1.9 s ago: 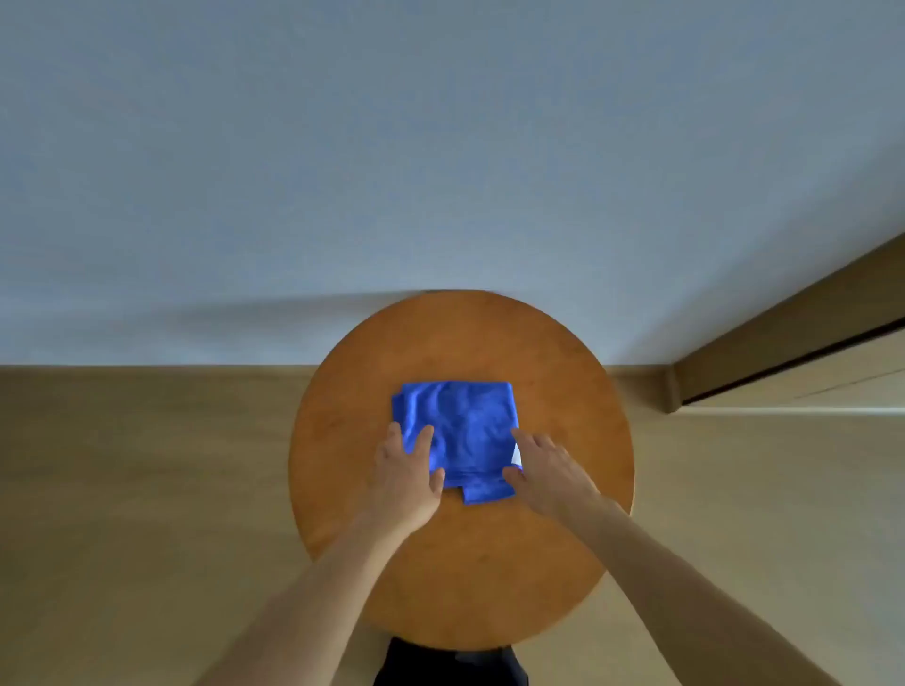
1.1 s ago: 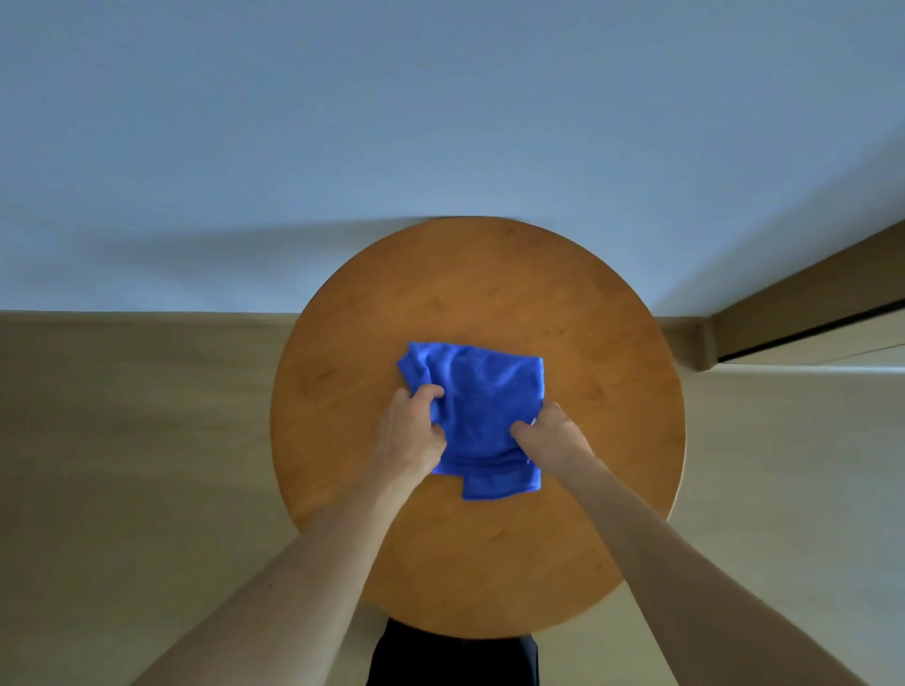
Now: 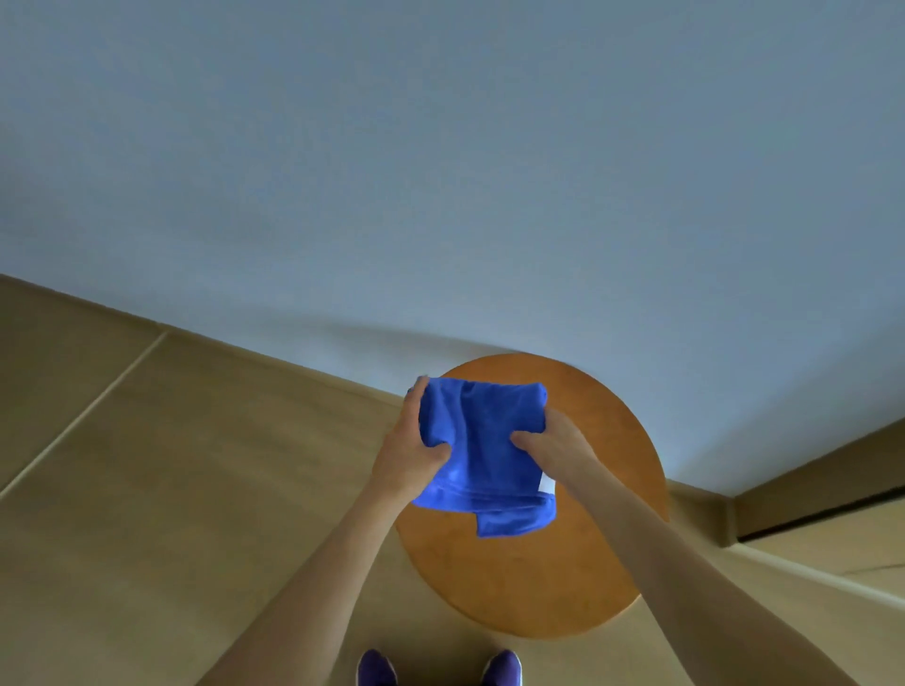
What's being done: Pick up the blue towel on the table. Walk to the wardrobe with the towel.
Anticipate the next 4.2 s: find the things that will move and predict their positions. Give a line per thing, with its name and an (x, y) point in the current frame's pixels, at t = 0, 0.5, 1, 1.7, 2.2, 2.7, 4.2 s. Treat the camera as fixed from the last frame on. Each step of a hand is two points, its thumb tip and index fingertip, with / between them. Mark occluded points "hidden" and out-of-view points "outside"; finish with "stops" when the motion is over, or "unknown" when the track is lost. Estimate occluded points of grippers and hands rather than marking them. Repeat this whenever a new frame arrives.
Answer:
blue towel: (485, 450) (387, 454) (176, 460) outside outside outside outside
left hand: (442, 445)/(424, 375) (338, 447)/(334, 426) (94, 438)/(99, 437) outside outside outside outside
right hand: (519, 440)/(519, 433) (406, 415)/(432, 409) (179, 417)/(200, 403) outside outside outside outside

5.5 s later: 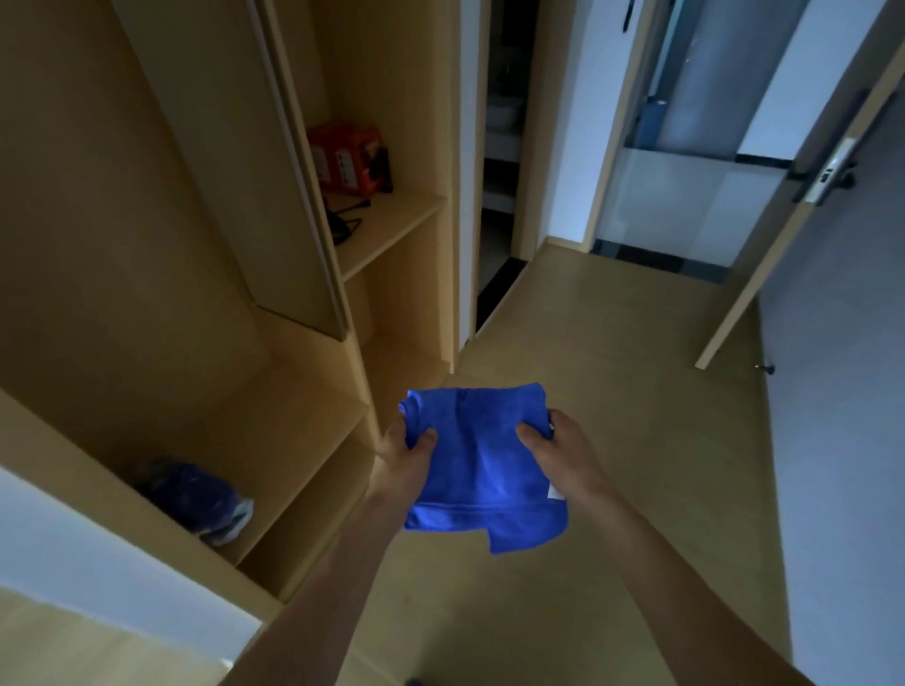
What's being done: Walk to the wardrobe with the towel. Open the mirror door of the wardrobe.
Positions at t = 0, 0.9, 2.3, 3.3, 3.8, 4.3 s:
blue towel: (481, 461) (395, 299) (380, 240) (350, 225) (353, 217) (342, 206)
left hand: (428, 430)/(429, 426) (353, 287)/(354, 285) (349, 219)/(339, 226) (301, 201)/(318, 217) (304, 182)/(299, 205) (306, 167)/(318, 193)
right hand: (518, 425)/(522, 435) (416, 270)/(420, 276) (377, 214)/(378, 216) (353, 199)/(336, 192) (350, 200)/(325, 193) (332, 205)/(317, 195)

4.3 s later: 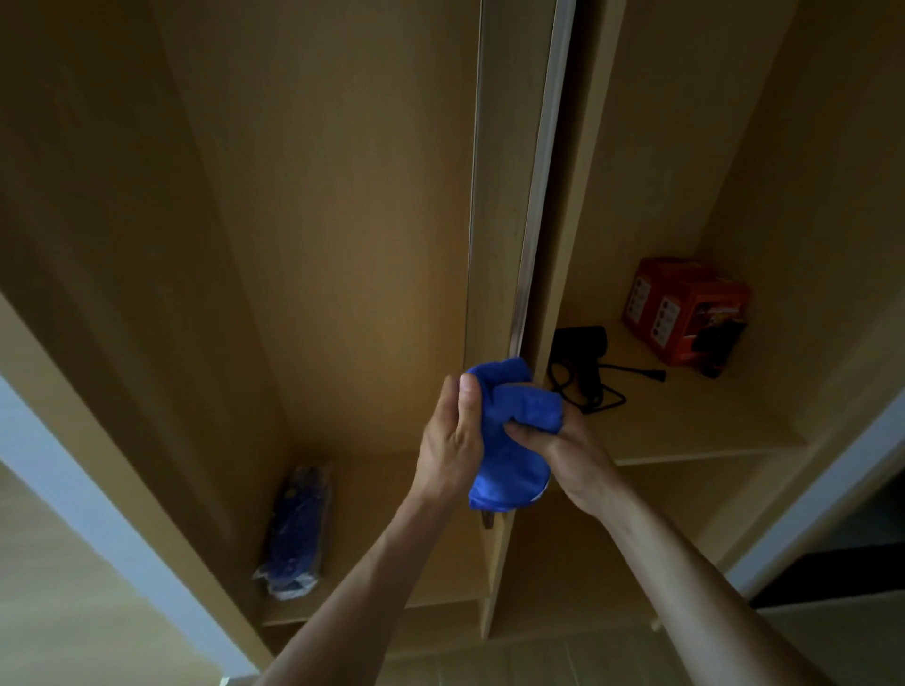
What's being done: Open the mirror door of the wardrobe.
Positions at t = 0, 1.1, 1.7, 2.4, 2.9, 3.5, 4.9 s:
blue towel: (509, 438) (521, 433) (547, 412) (582, 394) (612, 374) (610, 404) (729, 572)
framed mirror door: (512, 205) (512, 205) (512, 205) (515, 181) (524, 179) (551, 180) (613, 227)
left hand: (470, 373)/(492, 398) (530, 426)/(500, 375) (522, 384)/(529, 366) (529, 304)/(513, 300) (535, 312)/(525, 313) (572, 353)/(561, 355) (639, 492)/(665, 492)
right hand: (503, 424)/(496, 396) (516, 385)/(518, 364) (537, 367)/(541, 356) (572, 343)/(580, 343) (601, 317)/(611, 330) (585, 339)/(596, 343) (704, 477)/(665, 445)

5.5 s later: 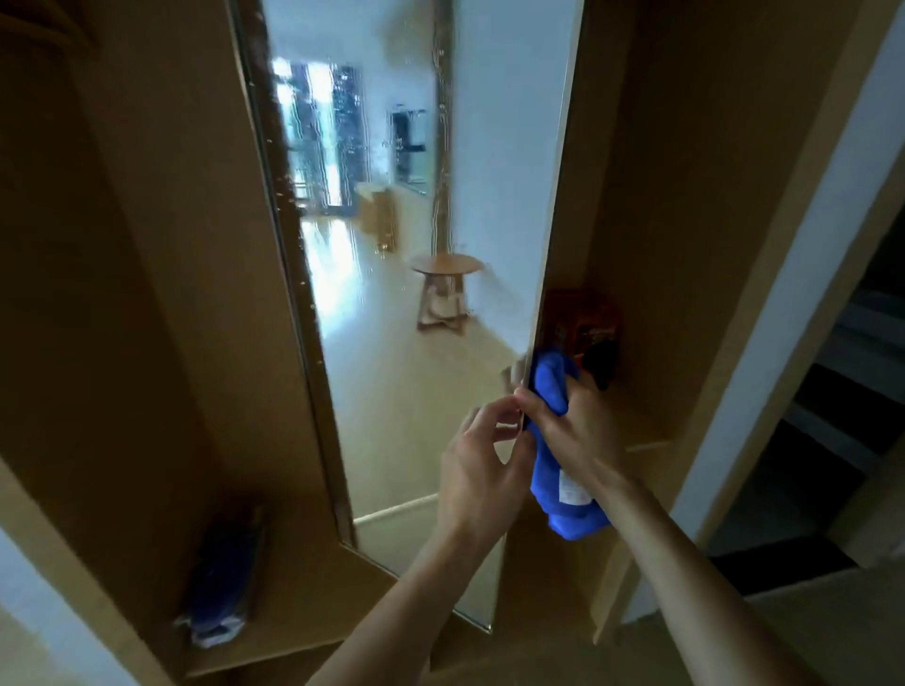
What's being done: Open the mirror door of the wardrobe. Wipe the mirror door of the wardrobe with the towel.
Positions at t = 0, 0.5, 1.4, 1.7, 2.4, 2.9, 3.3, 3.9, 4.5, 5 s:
blue towel: (554, 450) (568, 419) (555, 394) (550, 389) (542, 379) (531, 367) (528, 363) (544, 335) (438, 218) (349, 35)
framed mirror door: (417, 255) (415, 238) (394, 231) (393, 230) (392, 224) (389, 220) (395, 220) (393, 234) (390, 249) (384, 171)
left hand: (523, 429)/(526, 402) (541, 407)/(551, 372) (441, 383)/(441, 350) (345, 376)/(317, 331) (315, 368)/(248, 326) (318, 357)/(253, 317) (321, 347)/(255, 309) (302, 315)/(252, 274) (284, 184)/(226, 143) (250, 38)/outside
right hand: (518, 389)/(527, 383) (533, 361)/(538, 369) (530, 342)/(544, 364) (528, 337)/(539, 349) (520, 326)/(532, 338) (513, 318)/(522, 331) (508, 314)/(519, 332) (528, 291)/(541, 308) (394, 188)/(420, 168) (318, 30)/outside

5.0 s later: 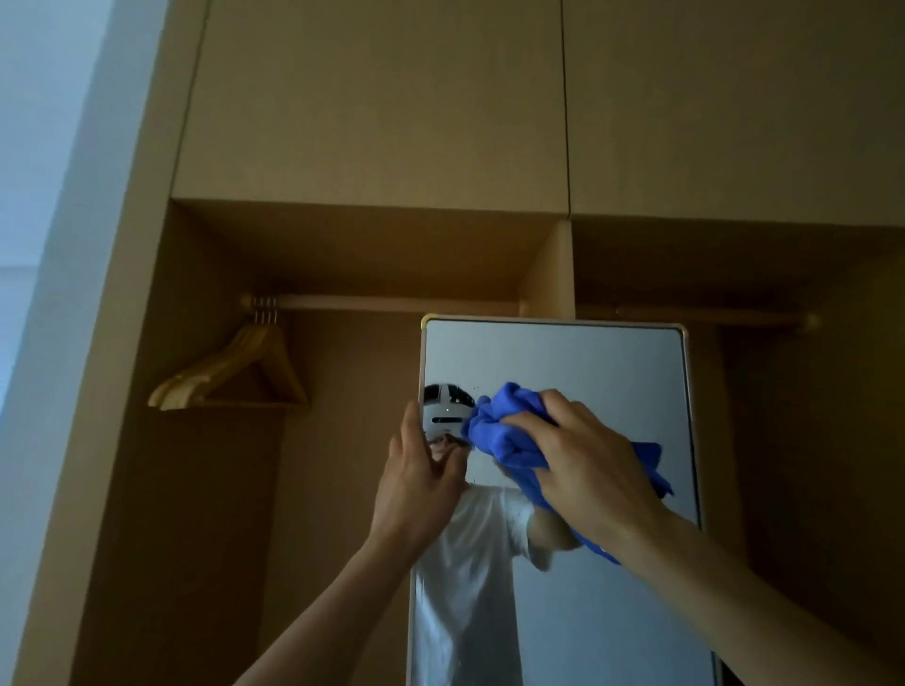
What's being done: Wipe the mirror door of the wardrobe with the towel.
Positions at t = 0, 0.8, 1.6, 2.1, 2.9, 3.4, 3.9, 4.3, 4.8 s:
blue towel: (552, 453) (502, 340) (506, 339) (502, 404) (539, 355) (562, 380) (576, 421) (609, 392) (639, 369)
framed mirror door: (559, 545) (560, 479) (550, 489) (554, 497) (568, 486) (571, 485) (571, 505) stops
left hand: (463, 444)/(434, 398) (456, 420)/(450, 370) (413, 414)/(423, 391) (424, 420)/(433, 404) (425, 430)/(430, 407) (441, 431)/(414, 406) (464, 428)/(413, 410) (479, 408)/(422, 392) (477, 401)/(415, 387)
right hand: (526, 448)/(500, 415) (471, 340)/(448, 317) (478, 334)/(450, 307) (477, 421)/(450, 398) (515, 346)/(489, 316) (535, 384)/(509, 357) (559, 438)/(529, 410) (584, 395)/(558, 364) (614, 355)/(594, 324)

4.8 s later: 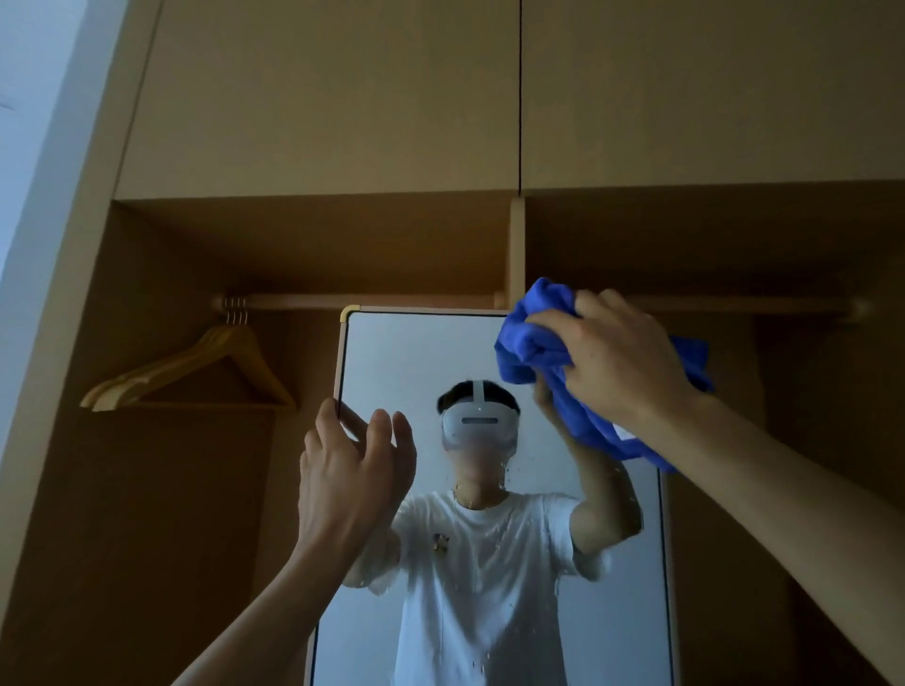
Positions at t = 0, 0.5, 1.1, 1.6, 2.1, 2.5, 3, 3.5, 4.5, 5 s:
blue towel: (587, 371) (608, 380) (544, 372) (597, 386) (627, 378) (635, 413) (657, 450) (658, 474) (650, 406) (559, 406)
framed mirror door: (495, 530) (498, 529) (498, 516) (495, 520) (494, 526) (492, 552) (489, 570) (489, 574) (489, 562) (474, 555)
left hand: (383, 408)/(330, 392) (397, 422)/(332, 397) (385, 429)/(329, 396) (403, 442)/(332, 401) (408, 436)/(331, 406) (406, 431)/(330, 406) (397, 441)/(330, 406) (398, 446)/(330, 407) (376, 442)/(332, 412) (340, 439)/(359, 418)
right hand: (558, 354)/(532, 317) (570, 373)/(546, 336) (516, 380)/(483, 348) (576, 391)/(545, 352) (606, 369)/(572, 332) (614, 411)/(582, 377) (634, 431)/(596, 402) (633, 454)/(604, 426) (629, 359)/(655, 350) (543, 355)/(568, 344)

